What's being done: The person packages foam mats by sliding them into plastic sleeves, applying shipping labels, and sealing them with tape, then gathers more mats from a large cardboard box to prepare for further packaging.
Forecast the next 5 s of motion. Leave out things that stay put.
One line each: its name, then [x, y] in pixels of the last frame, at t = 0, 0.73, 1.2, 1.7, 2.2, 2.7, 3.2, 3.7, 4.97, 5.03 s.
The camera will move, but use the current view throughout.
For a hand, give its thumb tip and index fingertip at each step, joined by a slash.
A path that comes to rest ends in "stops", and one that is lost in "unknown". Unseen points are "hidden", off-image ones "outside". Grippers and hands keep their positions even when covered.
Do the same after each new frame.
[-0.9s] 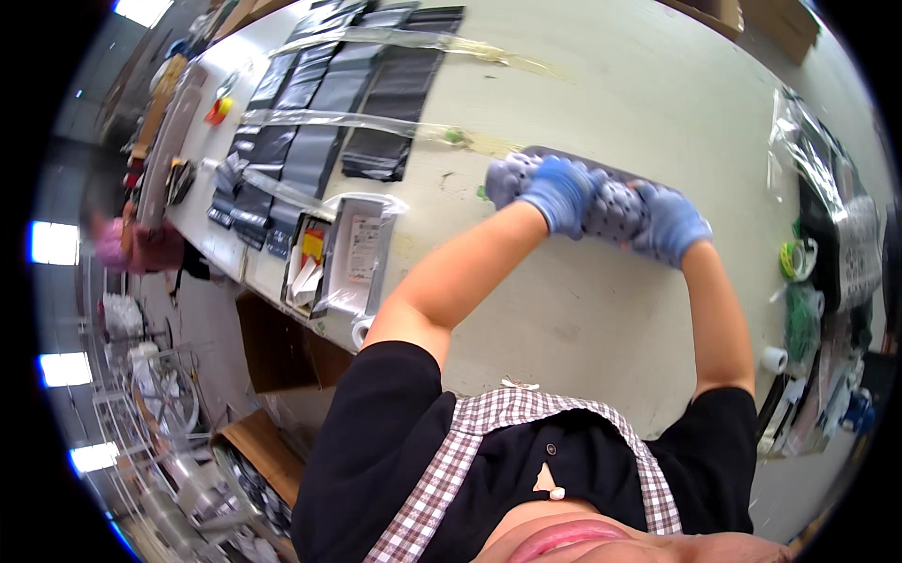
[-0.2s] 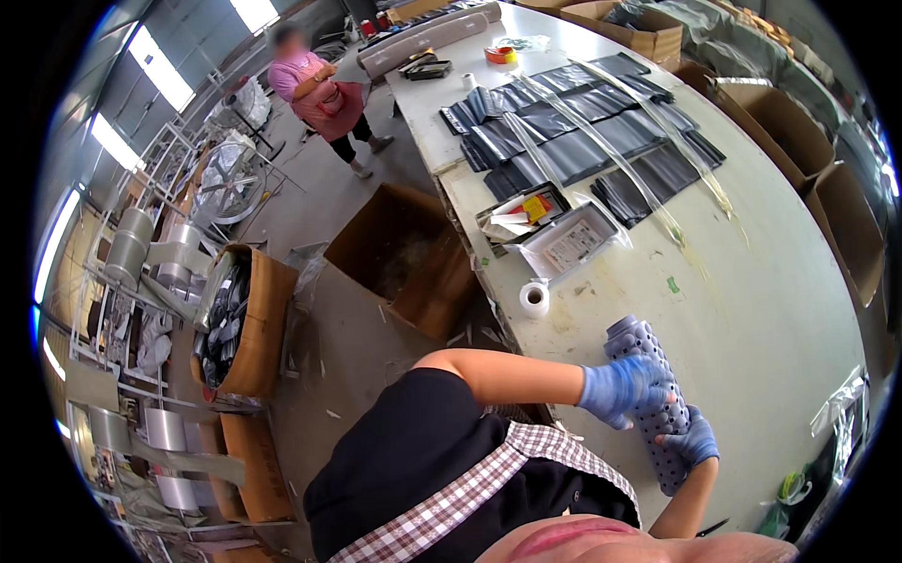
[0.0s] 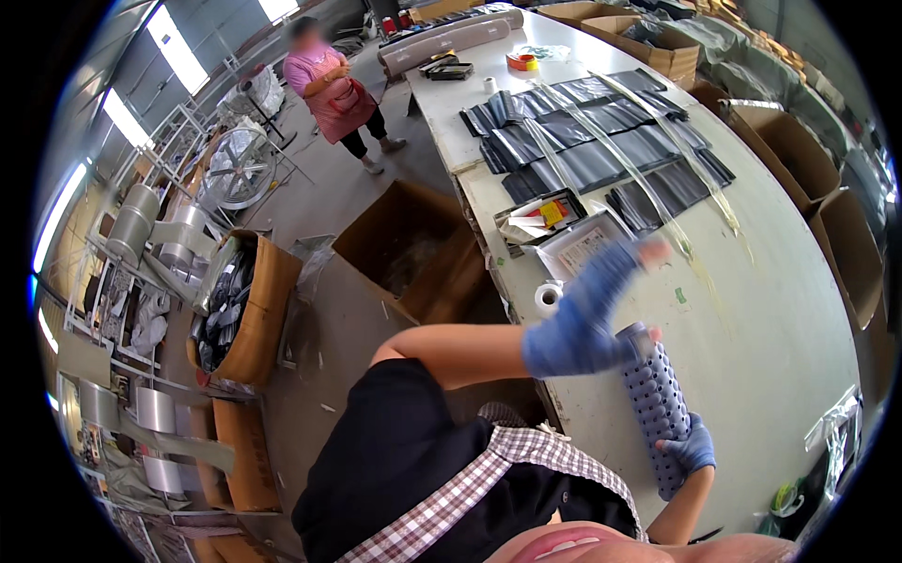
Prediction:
clear plastic sleeve: [834, 439] [834, 439] [834, 439] [834, 439] [834, 439] [834, 439] [834, 439] [834, 439] [751, 377] [755, 374]
left hand: [652, 341]/[657, 247] [359, 324]/[262, 233] [361, 325]/[300, 264] [374, 360]/[345, 325] [460, 368]/[463, 342] [617, 543]/[637, 530] [619, 425]/[673, 401] [621, 436]/[675, 414] [722, 341]/[732, 343] [714, 346]/[725, 348]
right hand: [657, 448]/[684, 412] [644, 431]/[678, 392] [649, 434]/[682, 396] [647, 430]/[676, 392] [649, 429]/[679, 390] [635, 417]/[671, 382] [714, 431]/[739, 419] [808, 433]/[807, 446] [714, 473]/[723, 460] [715, 475]/[722, 466]

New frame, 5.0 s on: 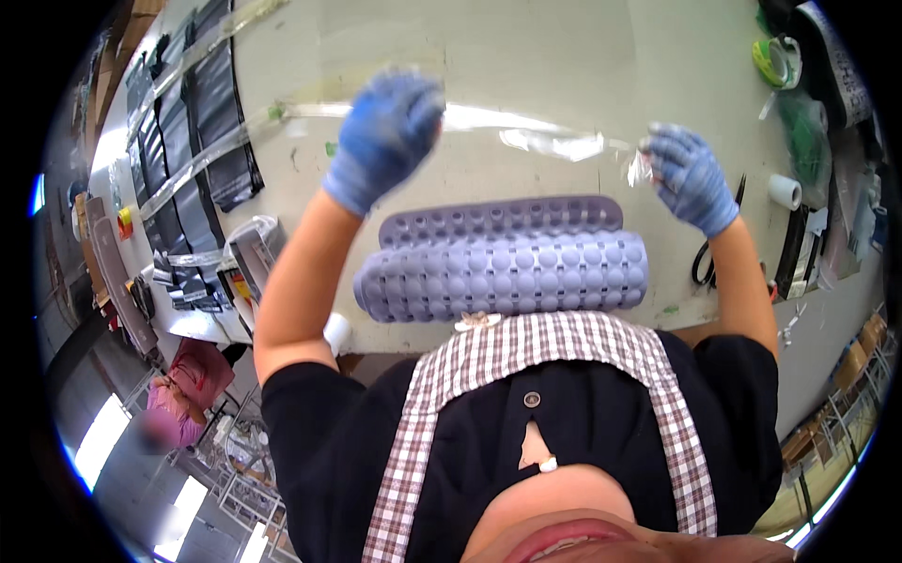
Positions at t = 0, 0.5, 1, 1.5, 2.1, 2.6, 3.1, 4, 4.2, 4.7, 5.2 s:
rolled lavender foam mat: [500, 265] [500, 265] [500, 265] [500, 265] [500, 265] [500, 265] [500, 265] [500, 265] [500, 265] [501, 263] [495, 198]
clear plastic sleeve: [500, 113] outside outside hidden outside outside [509, 27] [490, 127] stops
left hand: [429, 117]/[437, 103] [481, 49]/[483, 26] outside [425, 174]/[415, 155] [481, 56]/[500, 65] [389, 68]/[506, 79] [392, 137]/[392, 121] [363, 212]/[342, 182] [365, 215]/[343, 186] [427, 291]/[401, 243] [469, 233]/[490, 164]
right hand: [655, 173]/[651, 159] [506, 121]/[498, 62] [494, 133]/[482, 76] outside [615, 52]/[604, 43] [575, 43]/[571, 32] [699, 105]/[651, 95] [632, 207]/[645, 180] [629, 215]/[644, 189] [590, 295]/[617, 244] [544, 213]/[541, 152]

